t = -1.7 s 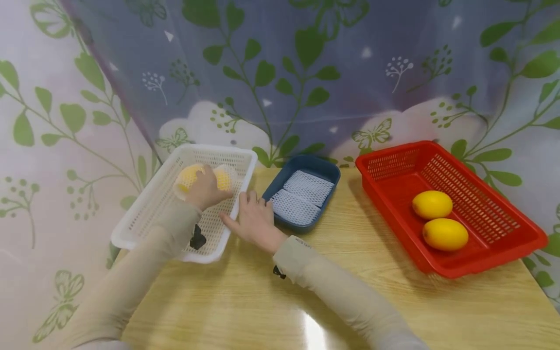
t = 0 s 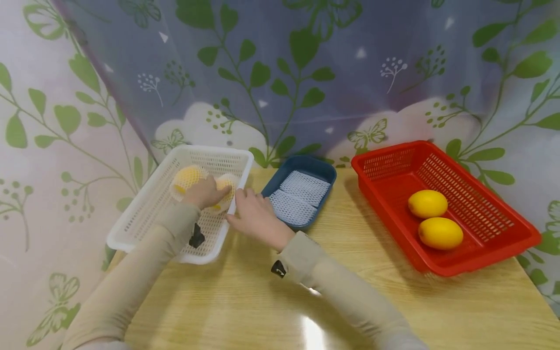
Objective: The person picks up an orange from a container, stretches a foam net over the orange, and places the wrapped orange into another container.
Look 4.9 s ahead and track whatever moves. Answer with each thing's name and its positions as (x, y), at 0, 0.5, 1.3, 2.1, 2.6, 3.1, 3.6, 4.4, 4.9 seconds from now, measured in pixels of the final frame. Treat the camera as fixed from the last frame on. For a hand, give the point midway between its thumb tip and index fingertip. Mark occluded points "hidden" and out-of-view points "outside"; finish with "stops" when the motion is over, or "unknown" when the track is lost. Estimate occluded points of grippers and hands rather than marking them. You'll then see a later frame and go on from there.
orange: (428, 203) (428, 203) (428, 203) (428, 203) (424, 205) (421, 206) (415, 200) (402, 185) (368, 207)
left hand: (223, 181) (236, 179) (316, 186) (369, 198) (378, 207) (379, 209) (387, 210) (379, 237) (345, 257)
right hand: (237, 208) (261, 196) (334, 178) unknown

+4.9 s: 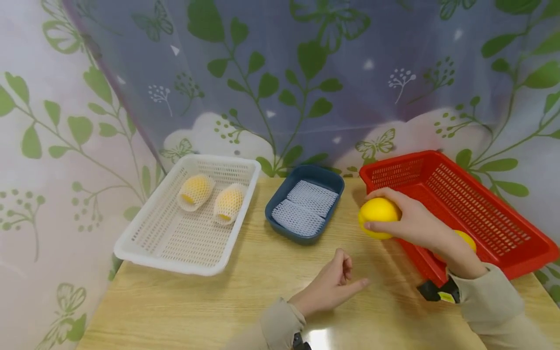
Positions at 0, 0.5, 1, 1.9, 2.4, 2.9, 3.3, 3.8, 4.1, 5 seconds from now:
orange: (380, 218) (350, 247) (326, 271) (322, 273) stops
left hand: (354, 269) (332, 277) (326, 270) (325, 269) (324, 267) (325, 271) (328, 273) (326, 271) stops
right hand: (362, 209) (336, 234) (318, 254) (319, 253) (321, 251) (321, 235) (311, 206) (298, 208) (296, 213) (300, 210)

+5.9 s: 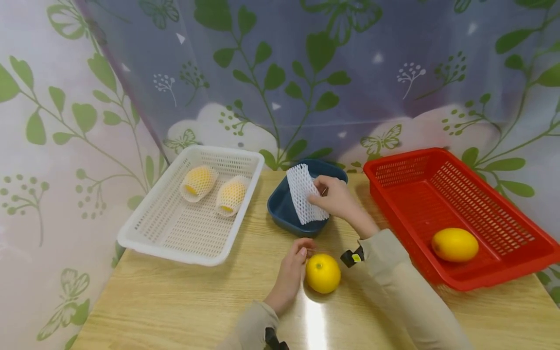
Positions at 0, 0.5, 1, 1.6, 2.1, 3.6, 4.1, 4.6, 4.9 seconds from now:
white foam net: (306, 193) (310, 186) (315, 198) (318, 228) (319, 238) (324, 253) (326, 264) (325, 268) (325, 269)
left hand: (310, 242) (305, 220) (303, 219) (306, 222) (309, 226) (302, 235) (301, 245) (301, 251) (301, 252)
right hand: (310, 194) (315, 189) (320, 207) (317, 230) (331, 227) unknown

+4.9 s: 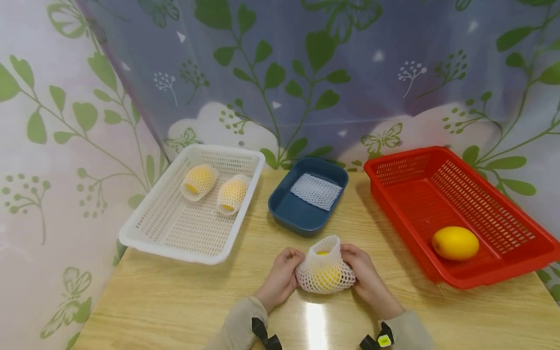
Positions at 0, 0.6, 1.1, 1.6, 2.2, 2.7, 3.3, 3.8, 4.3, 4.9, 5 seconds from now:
orange: (326, 271) (327, 271) (327, 270) (325, 269) (319, 265) (321, 265) (319, 263) (310, 260) (309, 258) (314, 265) (315, 265)
white foam net: (326, 267) (327, 269) (327, 269) (326, 271) (320, 268) (321, 267) (319, 265) (311, 263) (309, 261) (315, 265) (316, 265)
left hand: (301, 251) (302, 248) (324, 259) (326, 266) (321, 261) (321, 260) (319, 258) (313, 256) (311, 254) (317, 261) (319, 262)
right hand: (334, 247) (336, 248) (333, 249) (332, 247) (326, 247) (328, 245) (327, 245) (323, 250) (321, 255) (326, 250) (325, 250)

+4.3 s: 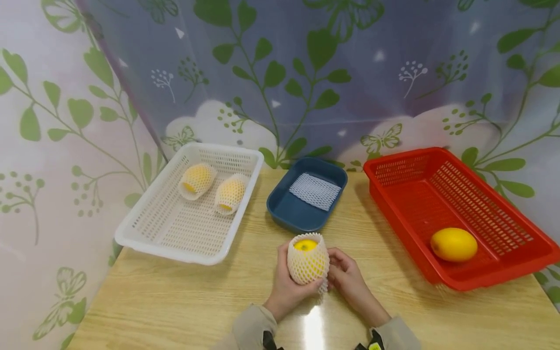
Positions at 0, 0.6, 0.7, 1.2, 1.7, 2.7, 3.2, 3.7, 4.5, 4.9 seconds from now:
orange: (308, 260) (313, 266) (314, 266) (313, 269) (320, 262) (321, 258) (319, 256) (314, 255) (298, 251) (266, 248)
white foam net: (308, 262) (314, 265) (314, 266) (314, 272) (320, 265) (321, 259) (319, 257) (315, 254) (301, 251) (270, 248)
left hand: (309, 255) (316, 262) (318, 263) (313, 262) (310, 253) (301, 246) (302, 248) (306, 245) (302, 246) (274, 242)
right hand: (319, 256) (324, 250) (324, 251) (326, 250) (333, 249) (333, 247) (332, 249) (329, 250) (324, 240) (299, 224)

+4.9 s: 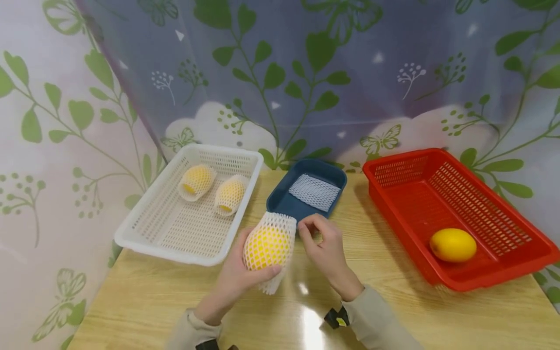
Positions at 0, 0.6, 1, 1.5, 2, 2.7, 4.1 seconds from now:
orange: (266, 249) (217, 229) (190, 212) (174, 212) (179, 216) (181, 220) (181, 226)
white foam net: (270, 249) (220, 228) (193, 209) (177, 209) (181, 214) (184, 221) (181, 226)
left hand: (273, 243) (227, 224) (199, 210) (180, 212) (185, 217) (185, 221) (244, 220)
right hand: (298, 224) (255, 222) (242, 220) (240, 220) (241, 221) (239, 222) (284, 219)

